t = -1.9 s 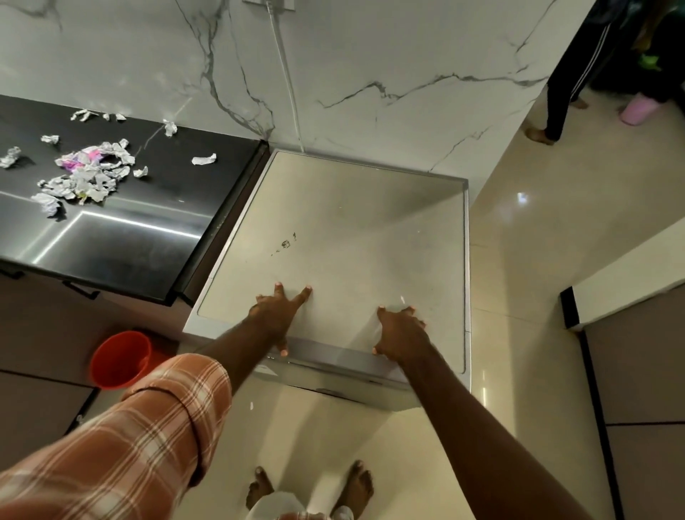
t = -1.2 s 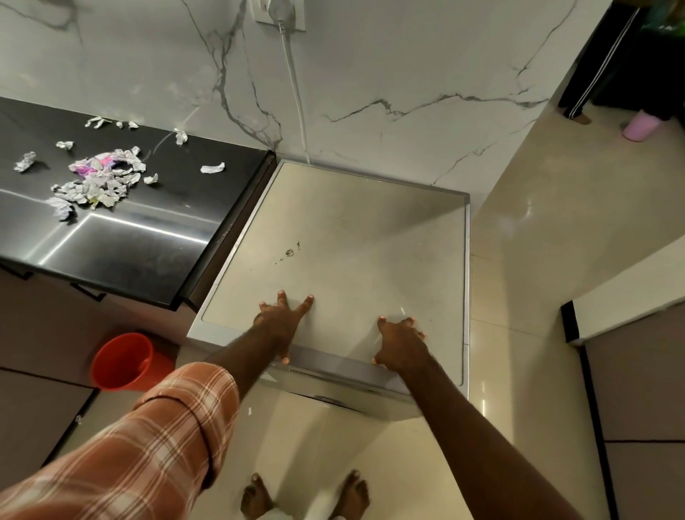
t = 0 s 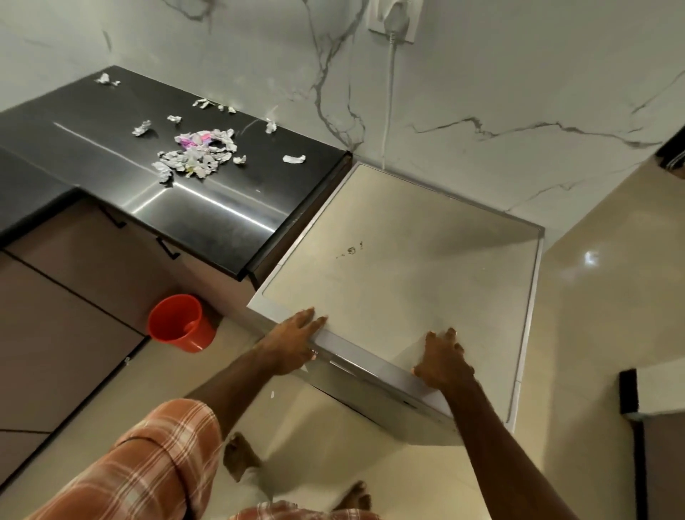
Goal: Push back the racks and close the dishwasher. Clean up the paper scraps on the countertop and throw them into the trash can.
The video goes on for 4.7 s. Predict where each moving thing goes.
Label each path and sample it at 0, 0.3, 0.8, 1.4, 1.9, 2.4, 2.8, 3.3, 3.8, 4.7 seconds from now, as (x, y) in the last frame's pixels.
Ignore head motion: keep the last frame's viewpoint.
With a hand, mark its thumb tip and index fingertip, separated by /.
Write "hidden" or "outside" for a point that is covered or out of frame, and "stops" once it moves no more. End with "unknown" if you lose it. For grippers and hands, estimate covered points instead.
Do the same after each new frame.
pile of white paper scraps: (196, 159) (196, 159) (196, 159) (196, 159) (196, 159) (196, 159) (177, 158) (183, 162) (183, 161) (163, 154)
pink and purple wrapper: (196, 140) (196, 140) (196, 140) (196, 140) (196, 140) (196, 140) (196, 140) (196, 140) (196, 140) (161, 123)
long white paper scrap: (294, 159) (294, 159) (294, 159) (294, 159) (294, 159) (294, 159) (294, 159) (282, 155) (242, 154) hidden
left hand: (316, 354)/(326, 311) (285, 323)/(292, 281) (174, 280)/(180, 246) (162, 244)/(167, 216) (165, 203)/(154, 171) (167, 202)/(148, 165) (160, 185)/(131, 151) (160, 182)/(151, 172) (158, 183)/(153, 172) (152, 166)/(129, 147)
right hand: (417, 367)/(430, 338) (344, 324)/(371, 299) (229, 282)/(254, 256) (196, 239)/(219, 218) (175, 204)/(197, 182) (187, 162)/(236, 147) (162, 153)/(187, 133) (245, 142)/(267, 140) (242, 119)/(265, 123) (171, 130)/(184, 121)

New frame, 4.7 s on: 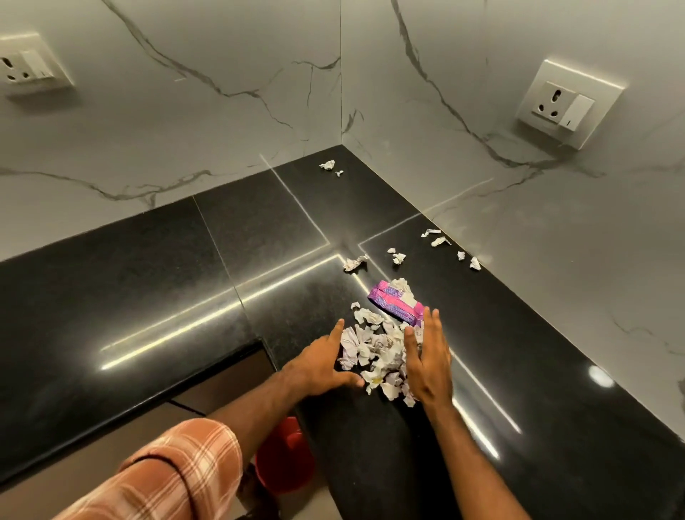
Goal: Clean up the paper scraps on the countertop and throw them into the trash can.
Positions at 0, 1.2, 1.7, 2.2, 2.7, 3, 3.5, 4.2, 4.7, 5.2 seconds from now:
pile of white paper scraps: (382, 352) (368, 364) (367, 370) (403, 388) stops
pink and purple wrapper: (396, 303) (390, 303) (399, 308) (382, 314) stops
small white paper scrap: (397, 256) (397, 256) (399, 294) hidden hidden hidden hidden hidden hidden hidden
thin white paper scraps: (436, 238) (436, 238) (436, 238) (436, 238) (436, 238) (414, 243) hidden hidden hidden hidden
left hand: (365, 383)/(339, 317) (405, 264)/(396, 242) (397, 283)/(393, 278) (380, 301)/(373, 272) (372, 289)/(356, 257) (372, 288)/(362, 261) (369, 285)/(351, 258) (354, 275)/(336, 254) (330, 192)/(327, 181) (343, 179)/(347, 173)
right hand: (410, 329)/(427, 306) (392, 318)/(406, 301) (391, 318)/(405, 303) (440, 274)/(442, 265) (411, 264)/(400, 263) (416, 230)/(421, 226) (409, 247)/(394, 247) (333, 215)/(349, 200) (335, 213)/(350, 200) (341, 211)/(350, 201)

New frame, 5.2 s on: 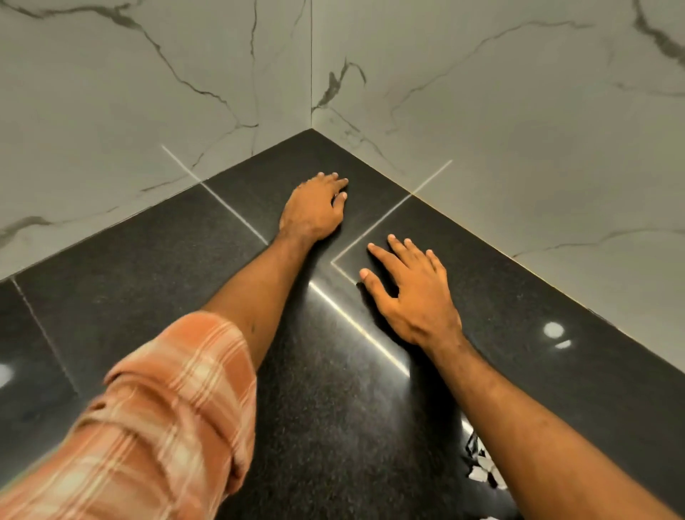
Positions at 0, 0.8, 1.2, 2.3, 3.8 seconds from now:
pile of white paper scraps: (484, 463) (484, 463) (484, 463) outside outside
left hand: (341, 195)/(341, 182) (411, 408)/(416, 368) (396, 427)/(411, 395) outside outside
right hand: (371, 271)/(374, 244) (392, 260)/(382, 249) (420, 389)/(402, 353) outside outside

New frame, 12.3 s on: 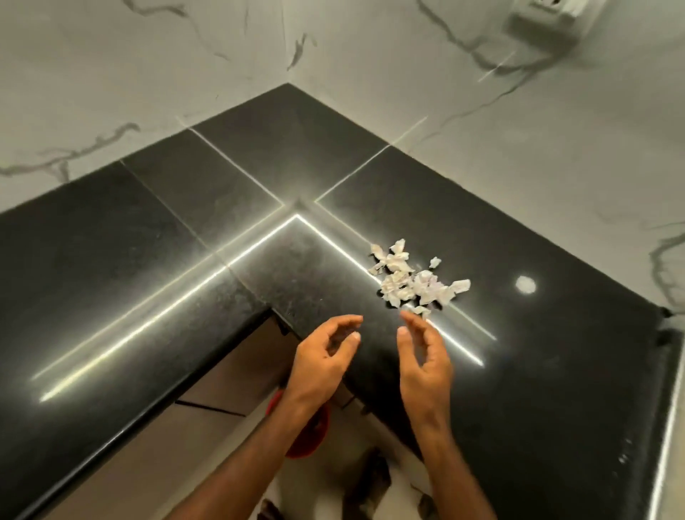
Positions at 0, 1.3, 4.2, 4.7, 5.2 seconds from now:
pile of white paper scraps: (412, 282) (402, 284) (290, 415) stops
left hand: (356, 336)/(361, 319) (397, 281)/(392, 273) (273, 396)/(272, 395) (336, 326)/(340, 307) (358, 337)/(342, 300)
right hand: (404, 327)/(406, 310) (413, 299)/(416, 284) unknown

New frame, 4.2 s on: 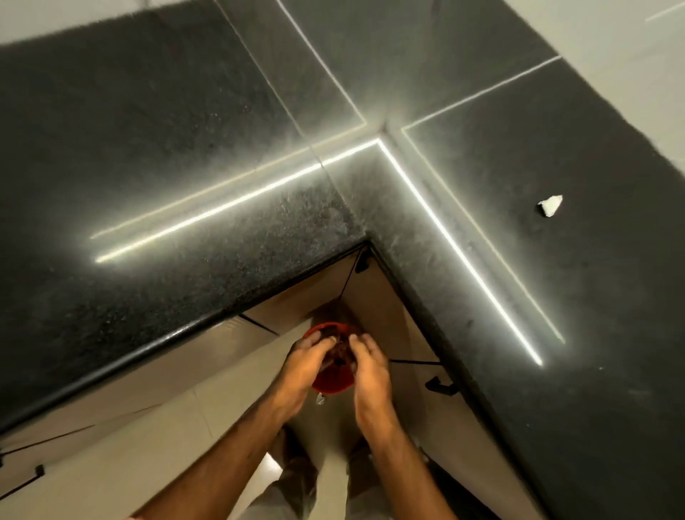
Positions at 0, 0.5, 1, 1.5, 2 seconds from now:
left hand: (337, 338)/(331, 335) (476, 290)/(486, 265) (479, 308)/(466, 255) (345, 320)/(357, 310) (311, 339)/(332, 331)

